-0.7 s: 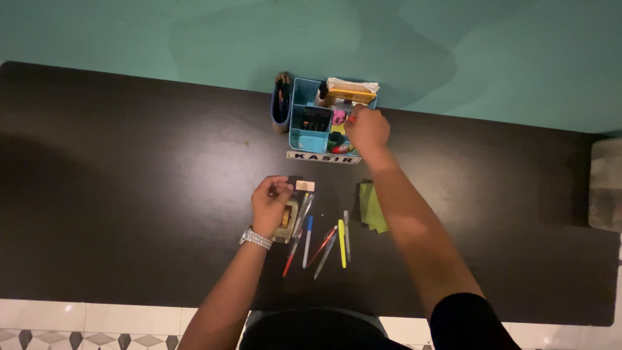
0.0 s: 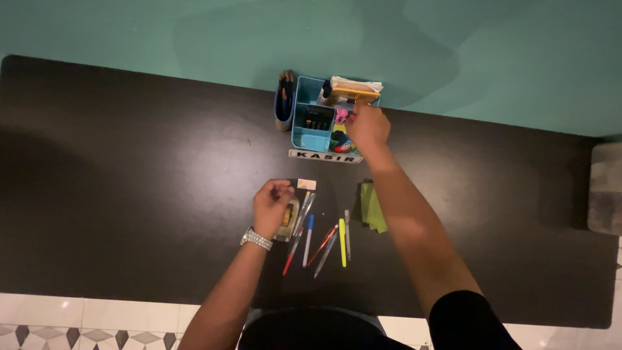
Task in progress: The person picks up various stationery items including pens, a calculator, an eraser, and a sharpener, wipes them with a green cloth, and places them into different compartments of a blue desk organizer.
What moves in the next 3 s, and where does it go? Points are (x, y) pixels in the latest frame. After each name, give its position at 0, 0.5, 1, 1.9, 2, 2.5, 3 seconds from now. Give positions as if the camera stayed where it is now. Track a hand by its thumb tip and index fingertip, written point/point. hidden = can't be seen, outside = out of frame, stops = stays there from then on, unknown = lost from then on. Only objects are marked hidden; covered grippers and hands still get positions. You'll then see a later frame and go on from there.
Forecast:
pale pink eraser: (307, 184) (307, 184) (307, 184) (307, 181) (306, 185) (297, 192) (301, 189)
right hand: (350, 119)/(356, 111) (347, 121)/(354, 115) (357, 114)/(360, 112) (361, 160)/(365, 151) (350, 152)/(352, 138) (343, 139)/(352, 130) (359, 139)/(362, 130)

